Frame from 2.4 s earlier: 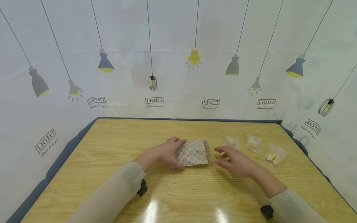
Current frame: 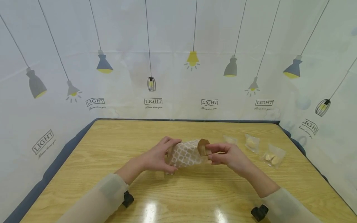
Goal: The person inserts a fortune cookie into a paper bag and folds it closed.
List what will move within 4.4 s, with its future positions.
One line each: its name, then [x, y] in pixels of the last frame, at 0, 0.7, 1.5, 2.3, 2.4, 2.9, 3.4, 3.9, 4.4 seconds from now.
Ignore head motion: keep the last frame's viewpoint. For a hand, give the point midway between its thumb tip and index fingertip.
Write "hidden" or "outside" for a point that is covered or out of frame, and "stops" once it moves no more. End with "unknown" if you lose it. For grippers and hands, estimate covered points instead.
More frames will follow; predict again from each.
wrapped fortune cookie: [272, 156] [272, 156] [272, 156] [271, 156] [269, 154] [246, 150] [222, 148] [212, 151] [207, 151]
right hand: [207, 150] [225, 148] [271, 149] [267, 149] [266, 148] [246, 145] [225, 142] [214, 145] [210, 143]

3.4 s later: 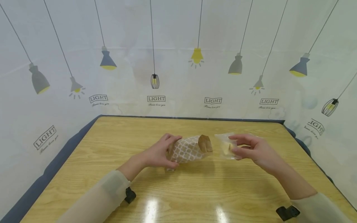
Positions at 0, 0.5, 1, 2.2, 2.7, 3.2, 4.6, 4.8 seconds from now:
wrapped fortune cookie: [228, 147] [217, 150] [212, 150] [206, 151] hidden hidden hidden hidden
right hand: [229, 141] [218, 144] [214, 142] [209, 147] [209, 147] [232, 145] [250, 139] [249, 143]

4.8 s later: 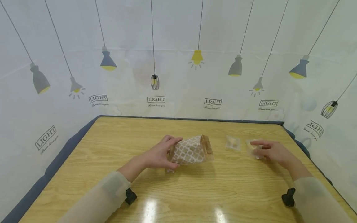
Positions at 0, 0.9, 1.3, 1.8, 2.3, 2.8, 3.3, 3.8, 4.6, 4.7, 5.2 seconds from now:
wrapped fortune cookie: [254, 148] [244, 152] [231, 150] [220, 149] [214, 149] [211, 148] [210, 147] [207, 146] stops
right hand: [249, 145] [244, 147] [232, 145] [223, 144] [215, 144] [214, 144] [213, 145] [214, 143] [213, 144] [212, 145] [210, 146]

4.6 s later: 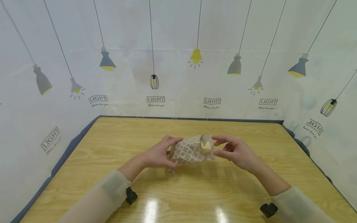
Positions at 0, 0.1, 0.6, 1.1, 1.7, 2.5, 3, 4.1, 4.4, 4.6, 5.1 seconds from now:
right hand: [212, 144] [211, 144] [209, 145] [211, 142] [210, 142] [208, 144] [208, 144] [208, 146] [207, 146] [211, 143] [235, 136]

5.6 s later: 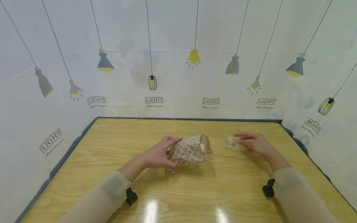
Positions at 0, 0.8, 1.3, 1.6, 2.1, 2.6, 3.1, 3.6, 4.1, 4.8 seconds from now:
wrapped fortune cookie: [231, 142] [229, 142] [229, 147] [229, 145] [222, 145] [213, 148] [210, 148] stops
right hand: [234, 136] [228, 139] [228, 142] [229, 140] [225, 141] [216, 143] [214, 142] [210, 144] stops

